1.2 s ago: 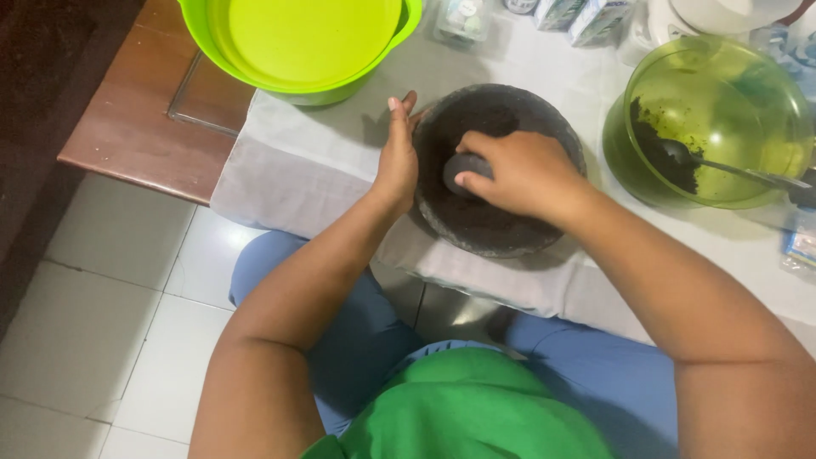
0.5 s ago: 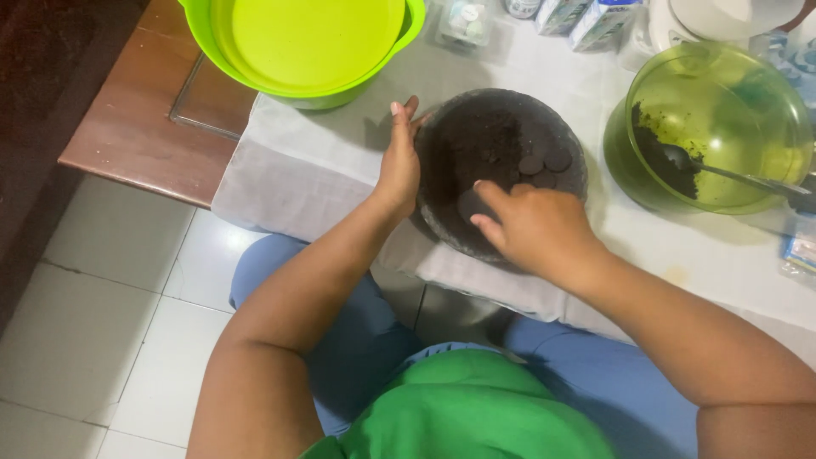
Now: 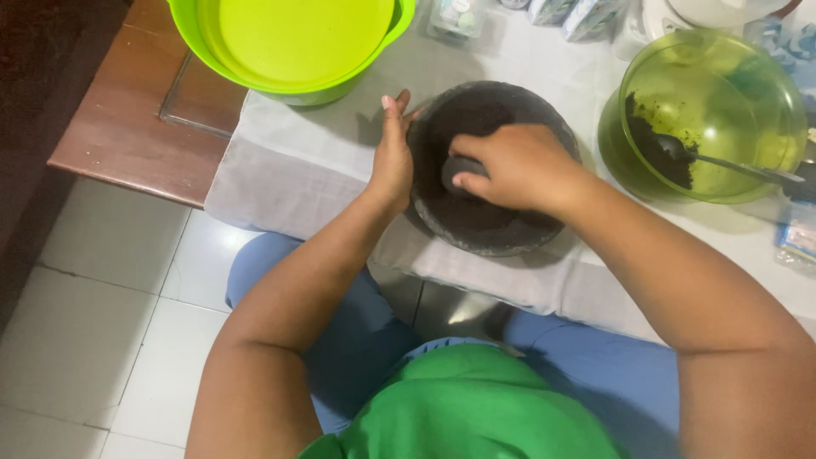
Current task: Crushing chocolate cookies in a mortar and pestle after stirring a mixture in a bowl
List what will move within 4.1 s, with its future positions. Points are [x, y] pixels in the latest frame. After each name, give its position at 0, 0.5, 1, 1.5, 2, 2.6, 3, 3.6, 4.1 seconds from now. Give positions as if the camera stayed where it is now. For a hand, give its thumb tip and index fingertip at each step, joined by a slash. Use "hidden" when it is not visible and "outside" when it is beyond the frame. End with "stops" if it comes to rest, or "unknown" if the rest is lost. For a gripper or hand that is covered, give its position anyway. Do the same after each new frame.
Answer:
dark stone pestle: [464, 173] [508, 118] [485, 175] [474, 169] [502, 214] [460, 183] [460, 156] [481, 197] [543, 183]
right hand: [465, 180]/[459, 154] [507, 120]/[506, 99] [483, 181]/[488, 158] [472, 172]/[476, 151] [505, 229]/[502, 201] [455, 195]/[458, 163] [455, 158]/[457, 142] [484, 209]/[485, 177] [542, 189]/[540, 168]

